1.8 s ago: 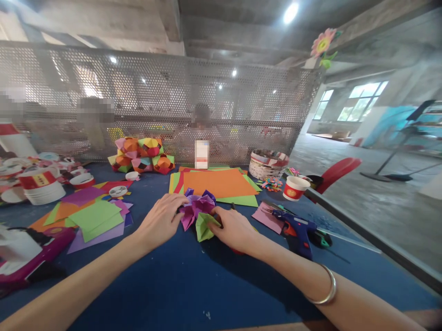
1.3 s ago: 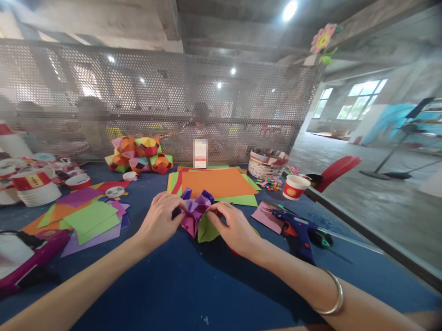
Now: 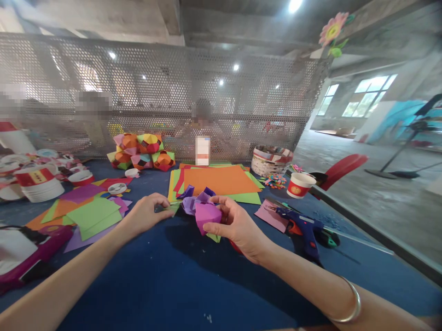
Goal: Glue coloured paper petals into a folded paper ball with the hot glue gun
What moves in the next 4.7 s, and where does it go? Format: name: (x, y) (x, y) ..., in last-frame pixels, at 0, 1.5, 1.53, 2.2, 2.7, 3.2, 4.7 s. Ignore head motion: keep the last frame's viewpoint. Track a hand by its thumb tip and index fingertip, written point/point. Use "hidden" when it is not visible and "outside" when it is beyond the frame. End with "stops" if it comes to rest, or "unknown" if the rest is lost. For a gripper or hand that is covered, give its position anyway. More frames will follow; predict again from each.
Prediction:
magenta folded paper petal: (207, 217) (199, 223) (199, 223) (197, 225) (202, 219) (202, 221) (180, 198)
green folded paper petal: (173, 209) (174, 231) (174, 231) (179, 238) (185, 224) (185, 227) (169, 215)
left hand: (177, 209)/(167, 211) (185, 213)/(181, 223) (185, 213)/(179, 223) (189, 216)/(184, 229) (198, 227)/(201, 212) (197, 226)/(203, 214) (186, 206)/(180, 190)
right hand: (200, 228)/(209, 203) (208, 223)/(200, 208) (208, 223)/(200, 208) (206, 220)/(197, 205) (204, 215)/(201, 208) (201, 218)/(199, 210) (219, 214)/(209, 212)

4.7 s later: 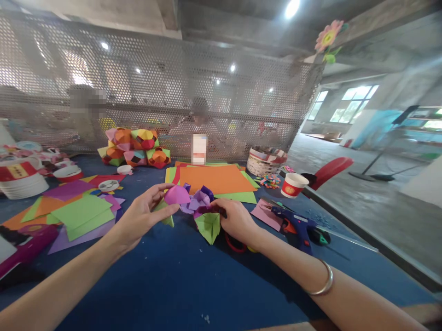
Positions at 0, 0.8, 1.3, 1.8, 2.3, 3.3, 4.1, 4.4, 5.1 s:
magenta folded paper petal: (178, 196) (177, 197) (174, 191) (173, 196) (176, 201) (178, 202) (179, 203) (183, 204) (178, 205)
green folded paper petal: (166, 213) (166, 213) (168, 216) (168, 219) (170, 226) (174, 226) (172, 225) (171, 225) (163, 231)
lavender folded paper petal: (200, 200) (212, 192) (200, 205) (187, 231) (189, 238) (185, 229) (181, 231) (183, 234) (179, 240)
left hand: (184, 204)/(177, 188) (183, 202)/(179, 185) (181, 199)/(179, 188) (184, 202)/(182, 202) (188, 207)/(187, 204) (187, 203)/(181, 198) (187, 202)/(179, 195) (194, 210)/(185, 194) (190, 209)/(189, 197)
right hand: (216, 213)/(206, 211) (214, 202)/(214, 190) (208, 209)/(206, 214) (194, 229)/(188, 219) (197, 234)/(185, 229) (191, 223)/(196, 217) (184, 227)/(192, 220) (183, 229)/(191, 222) (216, 201)/(210, 201)

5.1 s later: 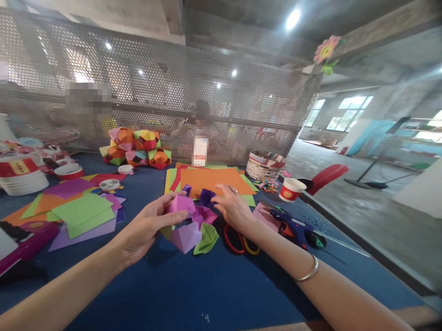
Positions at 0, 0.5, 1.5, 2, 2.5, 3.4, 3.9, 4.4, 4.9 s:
magenta folded paper petal: (182, 205) (178, 201) (184, 208) (187, 212) (183, 206) (185, 208) (187, 207) (192, 200) (201, 186)
green folded paper petal: (167, 230) (162, 214) (170, 222) hidden hidden hidden (178, 237) (177, 222) (182, 196)
lavender folded paper petal: (186, 237) (183, 232) (186, 242) (190, 247) (186, 240) (188, 241) (191, 239) (190, 229) (188, 210)
dark blue folded paper petal: (207, 197) (212, 209) (205, 225) (207, 226) (202, 222) (201, 221) (201, 221) (202, 217) (204, 205)
left hand: (194, 210)/(191, 198) (188, 205)/(184, 187) (194, 212)/(193, 194) (196, 214)/(195, 196) (193, 208)/(193, 197) (192, 212)/(193, 202) (186, 205)/(195, 197) (179, 193)/(181, 186) (198, 210)/(203, 207)
right hand: (216, 203)/(211, 203) (214, 195)/(217, 208) (205, 206)/(210, 218) (205, 205)/(210, 217) (205, 210)/(204, 215) (198, 223)/(199, 210) (198, 224)/(200, 211) (205, 209)/(202, 212) (211, 200)/(211, 207)

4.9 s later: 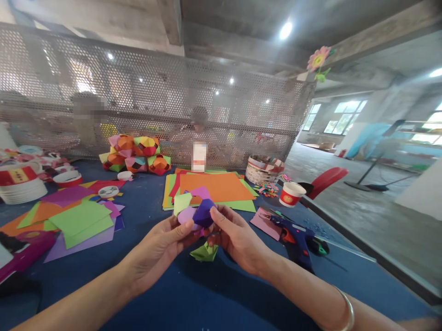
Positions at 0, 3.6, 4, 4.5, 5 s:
left hand: (197, 217)/(202, 215) (186, 221)/(190, 215) (190, 224)/(195, 219) (193, 223)/(195, 217) (198, 225)/(201, 216)
right hand: (210, 207)/(210, 214) (207, 217)/(208, 197) (204, 220)/(206, 198) (209, 219)/(206, 199) (209, 221)/(212, 193)

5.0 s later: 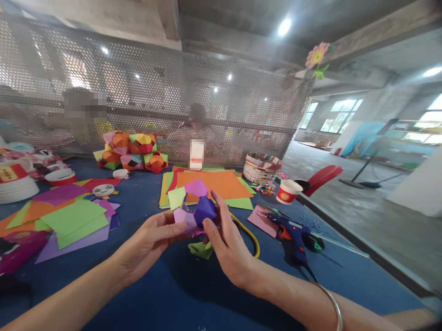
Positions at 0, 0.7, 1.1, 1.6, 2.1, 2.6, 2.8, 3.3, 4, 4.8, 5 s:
magenta folded paper petal: (196, 188) (176, 212) (174, 209) (177, 211) (177, 213) (178, 214) (178, 215) (178, 216) (160, 210) (139, 217) (132, 220)
green folded paper petal: (177, 198) (178, 231) (181, 229) (182, 232) (184, 234) (184, 232) (184, 232) (183, 233) (176, 207) (158, 217) (151, 220)
lavender folded paper petal: (185, 220) (192, 244) (198, 238) (198, 238) (198, 238) (198, 237) (198, 238) (198, 238) (201, 214) (156, 237) (144, 241)
dark blue folded paper petal: (204, 211) (195, 221) (194, 218) (195, 220) (194, 221) (195, 218) (195, 219) (194, 219) (177, 232) (134, 235) (124, 236)
left hand: (195, 223)/(198, 214) (186, 206)/(188, 196) (181, 202)/(184, 193) (182, 204)/(185, 193) (180, 208)/(183, 196) (192, 228)/(184, 197) (192, 233)/(184, 198) (190, 234)/(184, 201) (168, 193)/(182, 193) (152, 210)/(159, 203) (145, 216)/(153, 208)
right hand: (205, 219)/(209, 191) (199, 234)/(200, 197) (195, 243)/(197, 200) (196, 239)/(196, 202) (196, 239)/(197, 201) (196, 239)/(197, 199) (197, 240)/(198, 199) (197, 240)/(196, 200) (202, 236)/(185, 215) (207, 219)/(204, 227) (209, 219)/(209, 230)

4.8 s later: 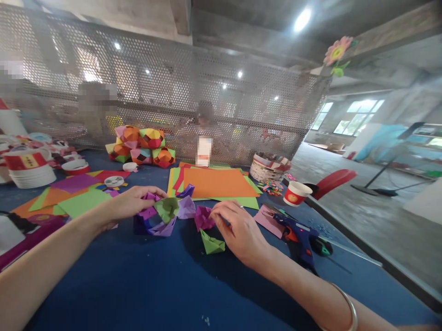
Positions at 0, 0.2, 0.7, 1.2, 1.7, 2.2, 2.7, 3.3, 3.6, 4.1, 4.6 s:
lavender folded paper petal: (163, 228) (152, 231) stops
dark blue folded paper petal: (143, 224) (134, 225) stops
green folded paper petal: (212, 244) (212, 244) (212, 244) (212, 244) (212, 244) (212, 244) (212, 244) (212, 244) (212, 244) (215, 242) (199, 232)
left hand: (161, 202)/(167, 196) (153, 208)/(161, 201) (174, 192)/(178, 198) (195, 226)/(186, 252) (206, 230)/(210, 228) (213, 239)/(198, 244) (208, 229)/(195, 237) (205, 236)/(197, 244) (196, 227)/(190, 241) (196, 240)/(176, 251) (208, 246)/(205, 211)
right hand: (214, 214)/(211, 222) (216, 215)/(215, 225) (218, 210)/(214, 221) (224, 206)/(226, 223) (202, 227)/(206, 210) (203, 229)/(203, 217) (206, 225)/(206, 215) (203, 229)/(203, 218) (208, 218)/(207, 216) (205, 249)/(213, 250) (202, 230)/(199, 242)

